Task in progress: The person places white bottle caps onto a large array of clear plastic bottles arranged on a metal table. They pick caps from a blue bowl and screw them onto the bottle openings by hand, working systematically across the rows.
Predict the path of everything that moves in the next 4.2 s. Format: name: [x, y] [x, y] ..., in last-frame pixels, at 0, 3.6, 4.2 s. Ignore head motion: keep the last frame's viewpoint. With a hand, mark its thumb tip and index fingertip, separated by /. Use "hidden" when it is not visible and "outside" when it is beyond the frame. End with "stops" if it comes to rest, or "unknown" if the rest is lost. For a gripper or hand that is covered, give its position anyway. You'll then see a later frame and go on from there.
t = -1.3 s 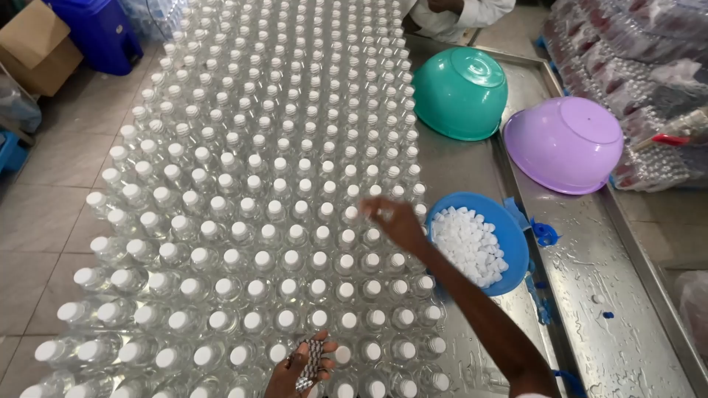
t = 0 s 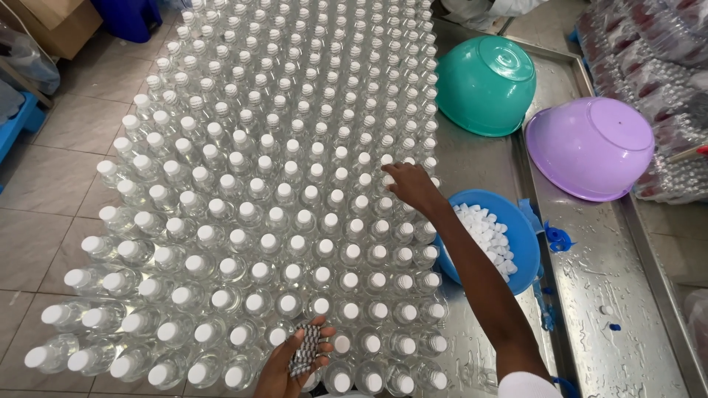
bundle of patterned plastic cap seals: [306, 349] outside outside
left hand: [300, 332]/[320, 321] outside outside
right hand: [388, 188]/[382, 169] outside outside

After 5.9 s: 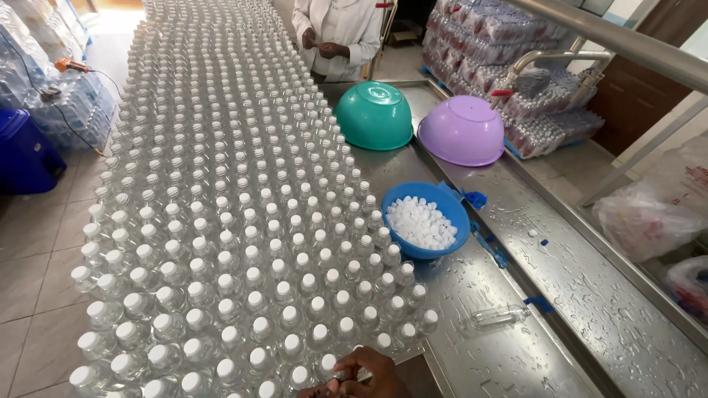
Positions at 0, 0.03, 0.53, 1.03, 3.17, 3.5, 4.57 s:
bundle of patterned plastic cap seals: hidden hidden outside outside outside [300, 386] [277, 381]
right hand: [339, 386]/[336, 372] [340, 387]/[338, 371] [335, 366]/[336, 361] [338, 314]/[333, 305] [327, 366]/[327, 354] [349, 287]/[344, 285] [349, 305]/[351, 303]

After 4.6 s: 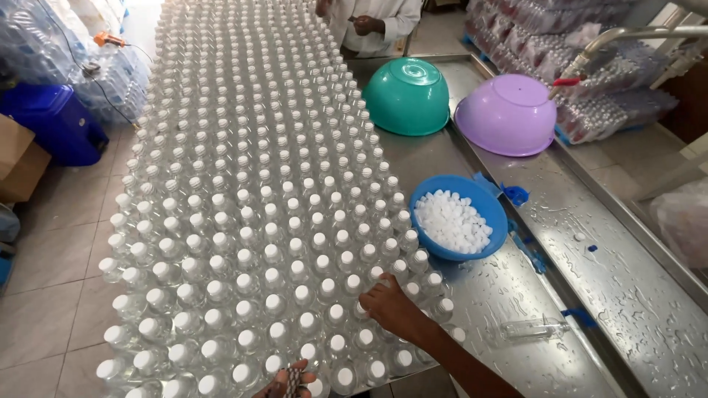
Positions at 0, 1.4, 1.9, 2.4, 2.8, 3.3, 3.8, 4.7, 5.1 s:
bundle of patterned plastic cap seals: [293, 383] [330, 370] [340, 371] [326, 361] [316, 370] [316, 368] [327, 359] [323, 361] [319, 363]
clear plastic cap seal: hidden hidden hidden [334, 326] [348, 275] [352, 284] [347, 282] hidden hidden
left hand: [279, 375]/[302, 366] [325, 353]/[343, 348] [343, 354]/[360, 361] [319, 351]/[339, 357] [308, 359]/[331, 361] [308, 357]/[331, 362] [321, 347]/[343, 345] [314, 351]/[334, 346] [310, 353]/[330, 345]
right hand: [368, 314]/[371, 313] [359, 325]/[347, 313] [348, 351]/[340, 335] [340, 327]/[331, 317] [350, 273]/[343, 272] [358, 298]/[345, 274] [333, 339]/[331, 321] [338, 249]/[332, 251] [349, 265]/[351, 264]

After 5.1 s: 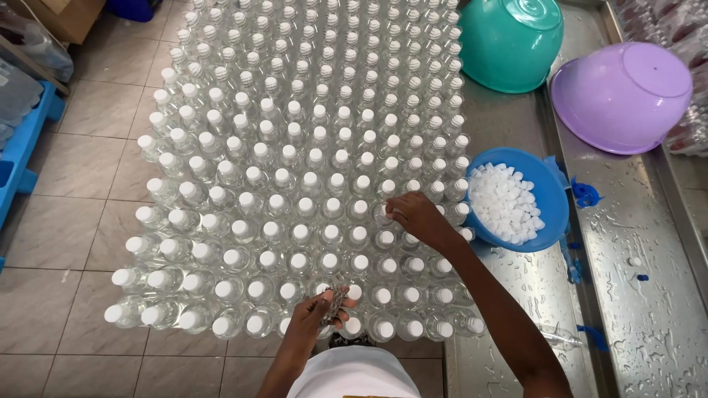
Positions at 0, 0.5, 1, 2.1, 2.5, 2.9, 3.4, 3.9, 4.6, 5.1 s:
bundle of patterned plastic cap seals: [335, 305] [335, 308] [338, 308] [338, 300] [338, 302] [348, 300] [352, 283] [343, 284] [375, 309] [337, 344]
left hand: [329, 294]/[349, 290] [332, 295]/[352, 296] [333, 295]/[354, 293] [331, 291]/[350, 287] [332, 290]/[352, 288] [344, 289]/[360, 285] [352, 265]/[362, 266] [343, 262]/[352, 262] [375, 296]/[393, 295] [341, 337]/[357, 350]
right hand: [389, 215]/[391, 215] [391, 221]/[394, 220] [383, 226]/[382, 215] [388, 174]/[381, 167] [389, 190]/[391, 187] [390, 198]/[379, 169] [505, 288]/[521, 281] [484, 273]/[496, 259] [452, 300]/[456, 283] [340, 339]/[340, 318]

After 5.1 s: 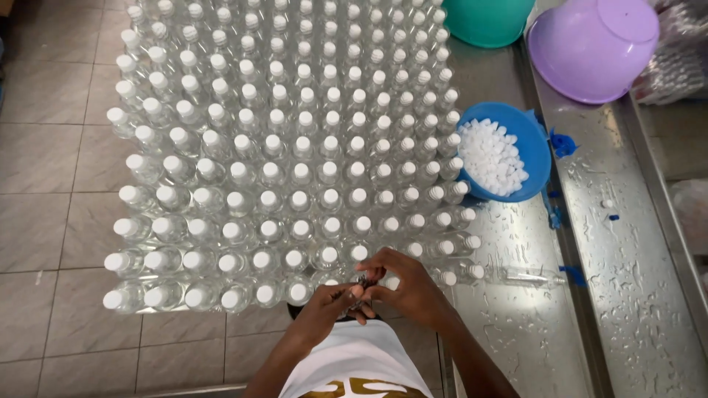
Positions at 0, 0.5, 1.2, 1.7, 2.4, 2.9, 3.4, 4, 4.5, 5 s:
bundle of patterned plastic cap seals: [356, 296] [357, 262] [347, 243] [329, 256] [330, 248] [353, 232] [338, 238] [331, 239] [341, 222] [346, 230]
clear plastic cap seal: hidden hidden [356, 222] [382, 105] [386, 118] hidden hidden hidden hidden hidden
clear plastic cap seal: hidden hidden hidden hidden hidden [348, 209] [380, 88] [385, 94] hidden hidden
left hand: [361, 289]/[376, 300] [356, 254]/[376, 262] [344, 234]/[362, 242] [320, 249]/[335, 246] [324, 240]/[339, 237] [345, 216]/[364, 223] [331, 229]/[347, 228] [325, 230]/[340, 227] [334, 211]/[351, 213] [344, 218]/[361, 224]
right hand: [361, 291]/[358, 271] [363, 247]/[362, 235] [360, 224]/[351, 208] [383, 102]/[376, 100] [388, 131]/[388, 117] [349, 221]/[344, 206] [381, 87]/[378, 80] [383, 102]/[387, 91] [353, 184]/[347, 170] [345, 210]/[339, 202]

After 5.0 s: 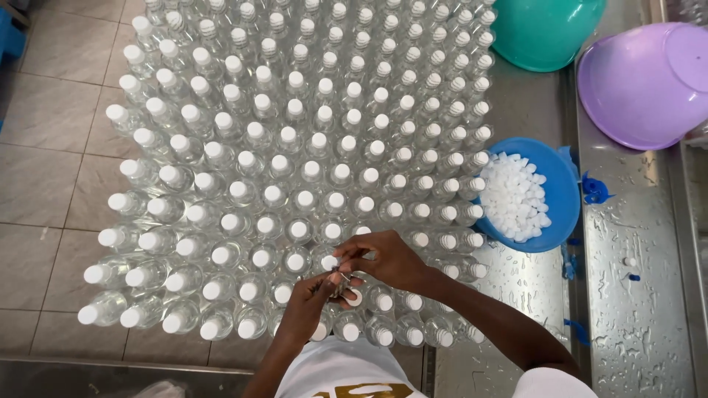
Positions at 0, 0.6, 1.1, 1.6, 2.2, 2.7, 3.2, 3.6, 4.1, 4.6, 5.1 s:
bundle of patterned plastic cap seals: [338, 285] [317, 260] [333, 259] [293, 284] [292, 285] [295, 301] [327, 347] outside outside outside outside
clear plastic cap seal: [337, 266] [331, 231] [346, 239] [405, 82] [409, 101] [411, 100] hidden hidden hidden hidden hidden
left hand: [338, 274]/[356, 278] [312, 254]/[327, 245] [326, 248]/[342, 241] [286, 272]/[299, 262] [285, 275]/[300, 267] [288, 286]/[304, 276] [333, 332]/[344, 328] outside outside outside outside
right hand: [340, 267]/[335, 255] [339, 218]/[328, 223] [347, 245]/[343, 224] [405, 75]/[400, 73] [410, 107]/[415, 103] [421, 113]/[412, 74] outside outside outside/[468, 389] outside outside

